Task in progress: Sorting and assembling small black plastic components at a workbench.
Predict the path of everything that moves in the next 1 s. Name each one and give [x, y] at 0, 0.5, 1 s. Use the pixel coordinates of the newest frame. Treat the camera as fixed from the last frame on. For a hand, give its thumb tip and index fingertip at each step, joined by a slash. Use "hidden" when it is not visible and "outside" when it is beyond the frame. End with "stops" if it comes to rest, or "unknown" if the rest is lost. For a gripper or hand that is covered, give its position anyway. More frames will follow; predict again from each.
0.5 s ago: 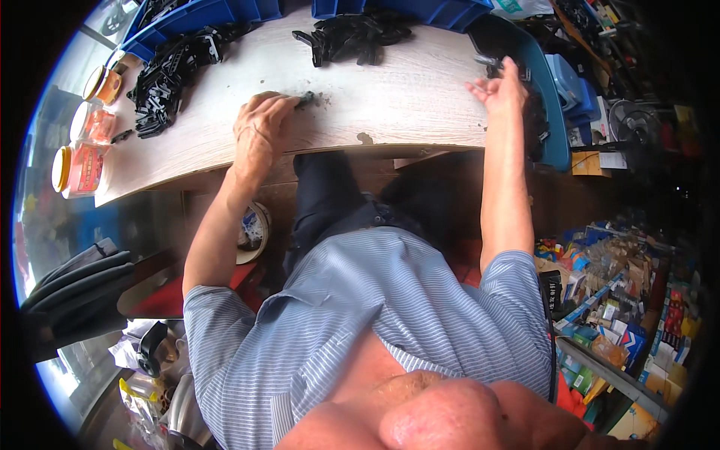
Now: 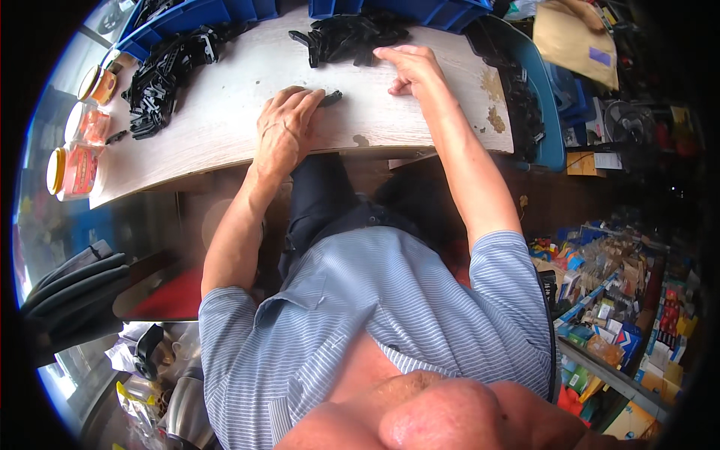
small curved black plastic piece: hidden [371, 56] [320, 87]
left hand: [318, 109]/[320, 93] [300, 93]/[293, 79] [314, 98]/[312, 86]
right hand: [377, 51]/[385, 54] [373, 59]/[375, 64] [338, 82]/[342, 87]

